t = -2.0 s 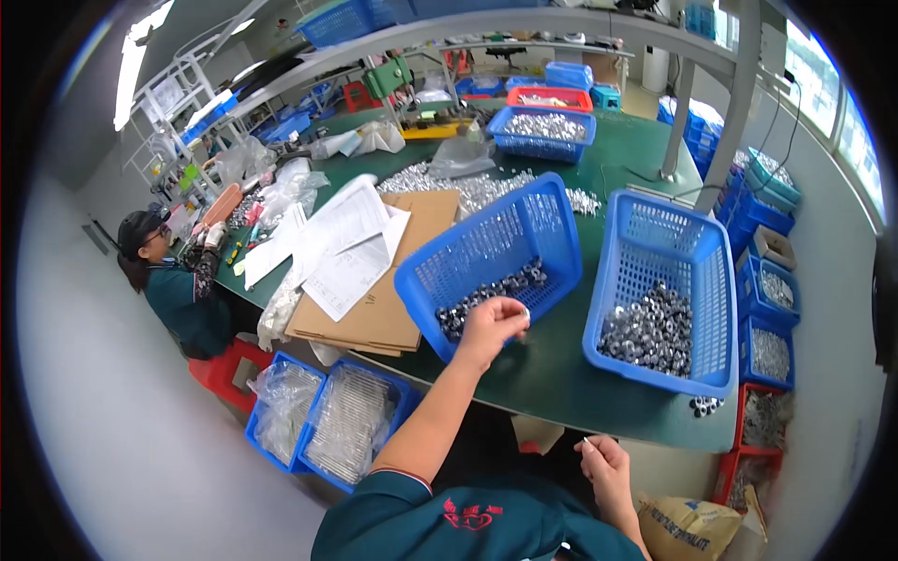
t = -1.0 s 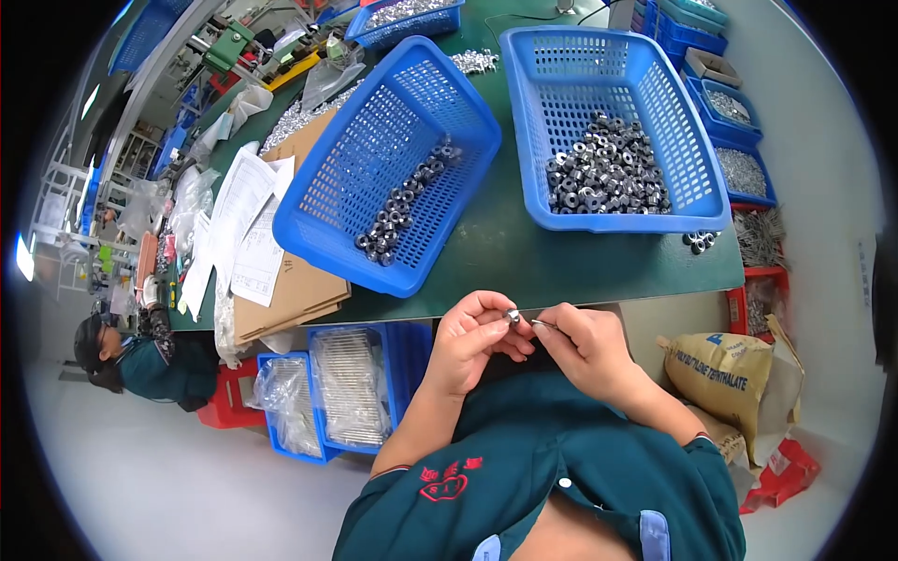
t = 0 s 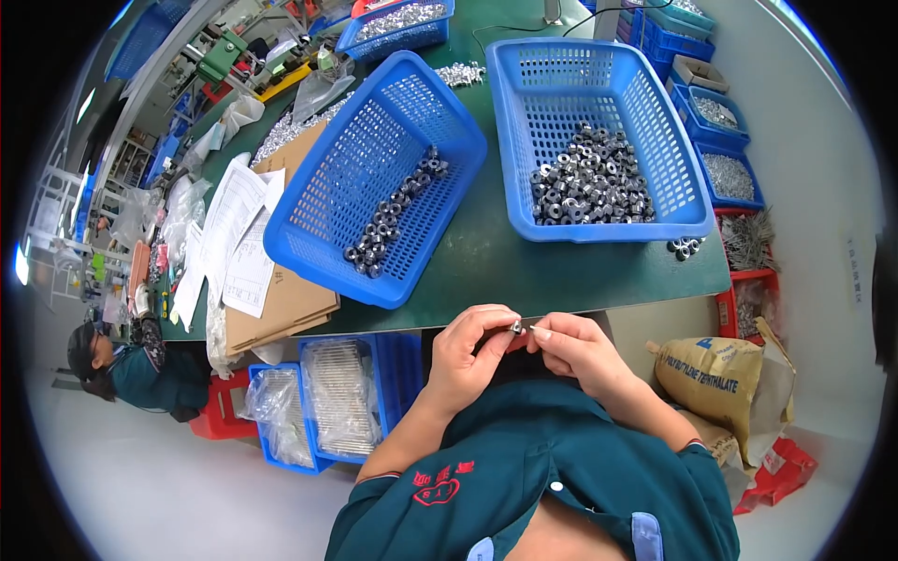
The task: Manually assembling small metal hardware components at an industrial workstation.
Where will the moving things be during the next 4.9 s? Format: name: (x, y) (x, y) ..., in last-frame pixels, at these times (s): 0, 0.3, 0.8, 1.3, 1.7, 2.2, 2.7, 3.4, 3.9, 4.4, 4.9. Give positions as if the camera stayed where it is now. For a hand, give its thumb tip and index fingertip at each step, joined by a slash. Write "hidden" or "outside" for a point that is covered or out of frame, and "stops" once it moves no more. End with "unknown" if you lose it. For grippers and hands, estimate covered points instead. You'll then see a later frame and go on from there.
thin metal pin tool: (530, 328) (531, 332) (586, 292) (584, 324) (563, 332) (565, 335) (543, 327) (527, 337) (533, 333) (561, 329) (586, 326)
round chrome nut: (516, 327) (524, 332) (558, 253) hidden hidden hidden hidden hidden hidden hidden hidden
round chrome nut: hidden hidden hidden hidden hidden (419, 190) (487, 300) (518, 335) (527, 332) hidden hidden
left hand: (511, 333)/(512, 318) (516, 335)/(524, 318) (551, 259)/(568, 242) (573, 165)/(584, 161) (417, 196)/(417, 183) (423, 198)/(419, 190) (483, 312)/(490, 288) (511, 342)/(518, 296) (514, 336)/(534, 294) (559, 310)/(599, 257) (573, 175)/(577, 174)
right hand: (536, 333)/(532, 351) (534, 338)/(535, 336) (588, 296)/(591, 290) (588, 326)/(589, 326) (567, 334)/(570, 333) (567, 339)/(571, 336) (546, 333)/(549, 329) (541, 344)/(539, 338) (539, 340)/(544, 340) (576, 314)/(582, 308) (592, 330)/(595, 328)

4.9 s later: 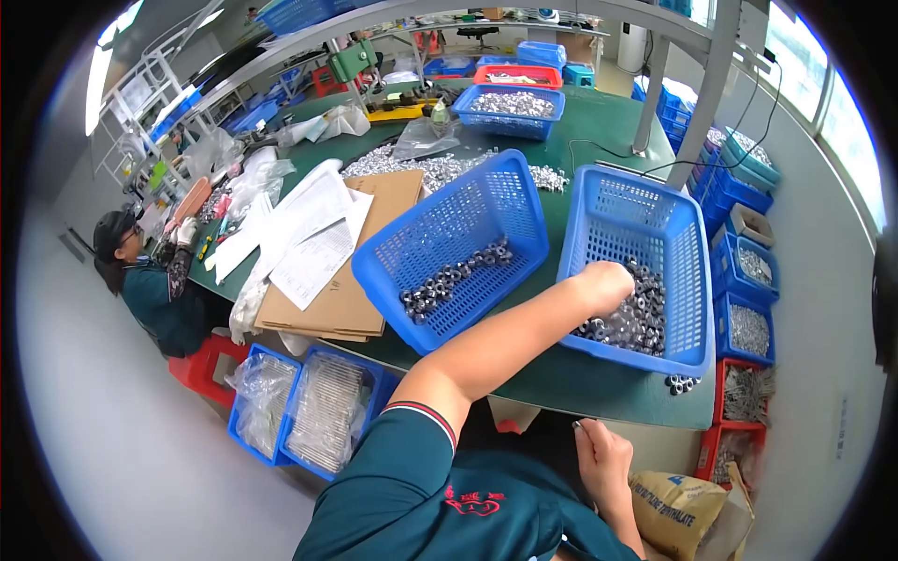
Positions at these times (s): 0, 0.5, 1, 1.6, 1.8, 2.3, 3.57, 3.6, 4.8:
thin metal pin tool: (577, 425) (572, 416) (572, 414) (541, 405) (537, 404) (537, 400) (533, 387) (533, 386) (516, 393)
round chrome nut: hidden hidden (501, 246) (491, 355) (493, 359) (497, 371) (516, 380) (516, 378) (502, 382)
left hand: (608, 298)/(612, 298) (510, 256)/(515, 249) (502, 248)/(504, 245) (489, 359)/(496, 341) (490, 370)/(497, 348) (492, 382)/(502, 357) (516, 396)/(521, 364) (516, 396)/(521, 364) (494, 387)/(502, 367)
right hand: (580, 430)/(583, 429) (575, 422)/(578, 418) (573, 420)/(577, 415) (541, 410)/(543, 405) (538, 411)/(539, 407) (535, 406)/(536, 400) (530, 392)/(529, 399) stops

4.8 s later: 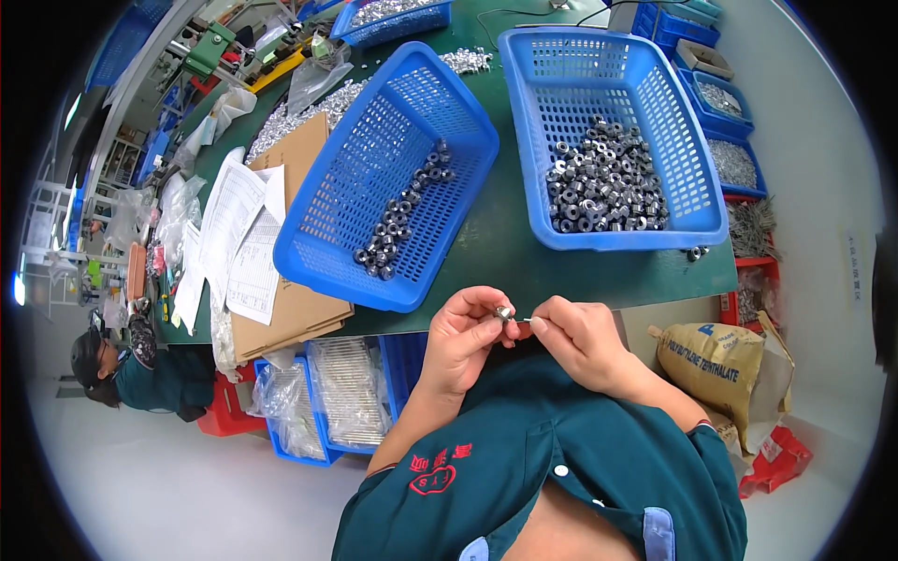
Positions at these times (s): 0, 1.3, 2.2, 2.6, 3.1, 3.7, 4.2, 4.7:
thin metal pin tool: (523, 320) (533, 322) (613, 305) (596, 300) (588, 308) (570, 313) (543, 305) (536, 304)
round chrome nut: (504, 313) (523, 321) hidden hidden hidden hidden hidden hidden
round chrome nut: hidden hidden hidden hidden (448, 190) (477, 244) (526, 303) (529, 302)
left hand: (497, 322)/(497, 296) (512, 324)/(520, 285) (601, 178)/(605, 179) (451, 172)/(453, 162) (452, 198)/(446, 185) (466, 250)/(468, 229) (513, 305)/(521, 286) (524, 310)/(529, 289)
right hand: (537, 321)/(541, 324) (538, 324)/(549, 332) (612, 308)/(617, 311) (601, 303)/(606, 303) (591, 314)/(596, 312) (574, 318)/(581, 316) (549, 311)/(560, 311) (540, 310)/(550, 313)

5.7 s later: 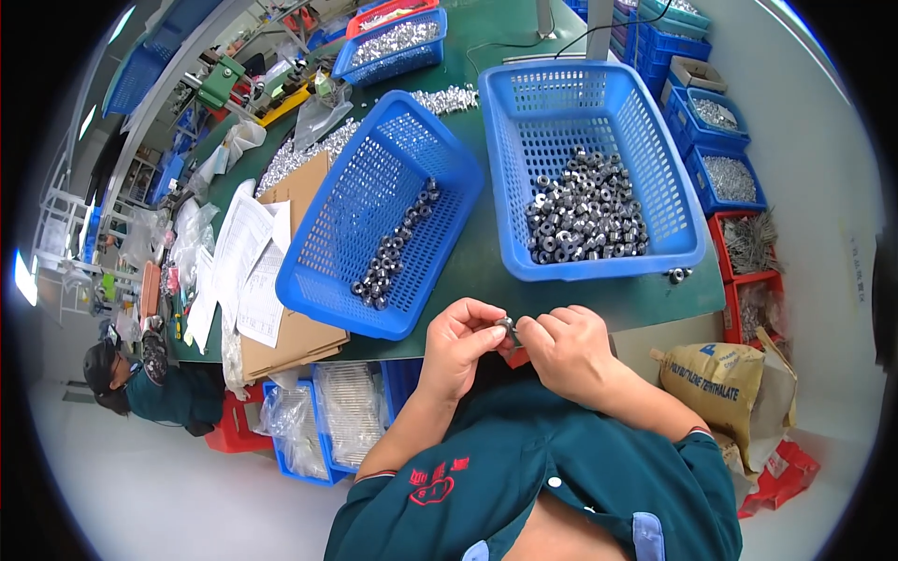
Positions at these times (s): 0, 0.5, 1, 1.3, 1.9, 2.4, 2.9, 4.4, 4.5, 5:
thin metal pin tool: (553, 328) (571, 325) (569, 325) (558, 331) (556, 334) (542, 328) (510, 337) (536, 314) (554, 305) (569, 326)
round chrome nut: hidden hidden hidden hidden (432, 244) (459, 283) (504, 337) (527, 308) (551, 262) hidden
left hand: (499, 328)/(499, 311) (576, 214)/(584, 212) (437, 204)/(442, 195) (424, 221)/(427, 211) (437, 253)/(432, 238) (450, 286)/(455, 267) (494, 331)/(502, 315) (527, 312)/(522, 296) (548, 271)/(545, 258) (590, 197)/(595, 189)
right hand: (534, 340)/(531, 334) (572, 330)/(568, 342) (570, 330)/(566, 341) (559, 335)/(555, 344) (558, 339)/(554, 348) (548, 333)/(542, 336) (517, 345)/(526, 344) (540, 319)/(536, 329) (554, 313)/(545, 327) (569, 330)/(563, 342)

